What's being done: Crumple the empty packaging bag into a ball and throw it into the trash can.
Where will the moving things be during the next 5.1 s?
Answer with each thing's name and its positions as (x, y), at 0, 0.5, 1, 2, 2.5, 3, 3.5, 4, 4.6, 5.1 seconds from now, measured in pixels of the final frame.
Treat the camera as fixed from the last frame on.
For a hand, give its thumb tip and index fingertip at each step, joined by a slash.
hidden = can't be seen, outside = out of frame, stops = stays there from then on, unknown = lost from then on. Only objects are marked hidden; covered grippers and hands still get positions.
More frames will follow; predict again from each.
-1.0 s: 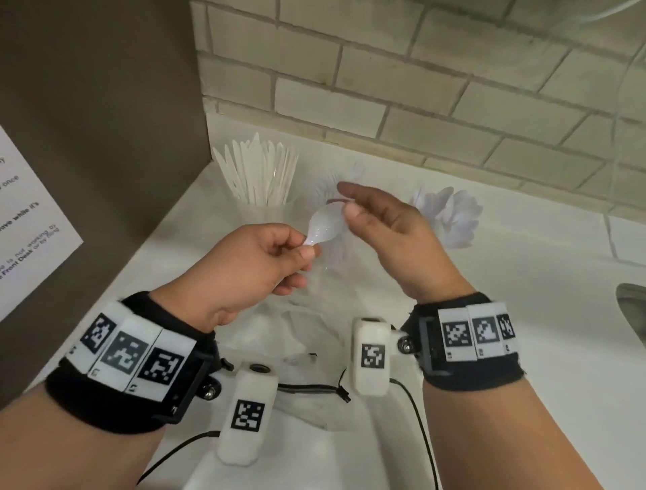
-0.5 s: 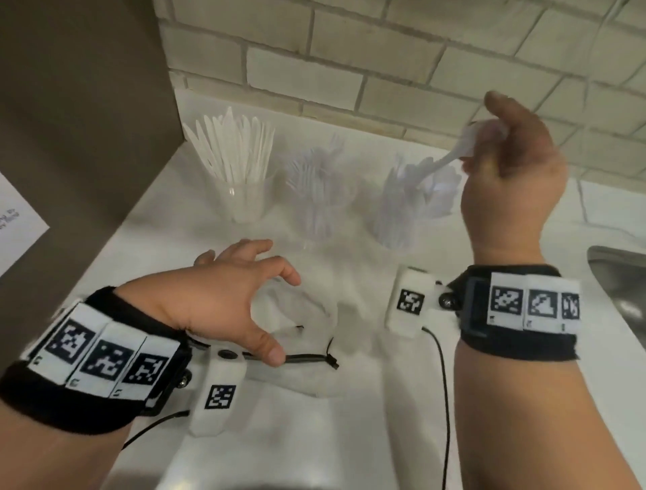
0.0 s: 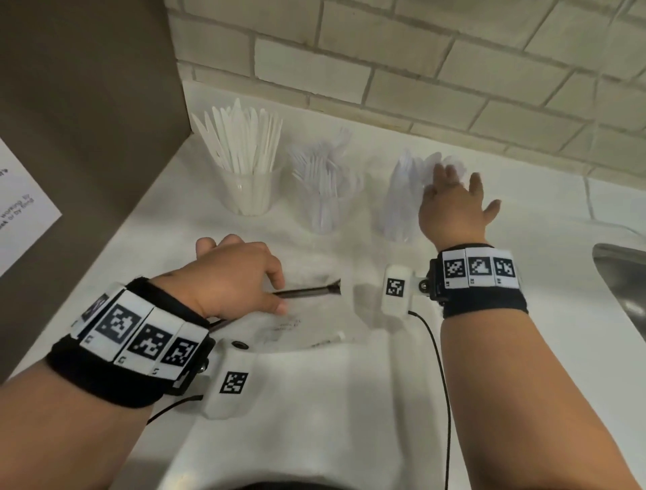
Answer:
frosted plastic bag with black zipper: (295, 316) (295, 274) (291, 273) (259, 326) (285, 360) (304, 335) (255, 304) (303, 327) (251, 346) (251, 341)
left hand: (296, 305)/(284, 286) (282, 235)/(275, 255) (208, 254)/(226, 266) (181, 322)/(223, 284) (140, 360)/(156, 389) (235, 412)/(280, 331) (265, 300)/(264, 272) (283, 315)/(294, 298) (247, 308)/(259, 310) (250, 322)/(272, 278)
right hand: (436, 186)/(439, 164) (315, 238)/(316, 251) (394, 246)/(377, 257) (352, 326)/(365, 258) (395, 313)/(386, 301) (369, 292)/(392, 296) (274, 368)/(287, 324) (325, 306)/(301, 280) (239, 350)/(265, 319) (256, 325)/(270, 322)

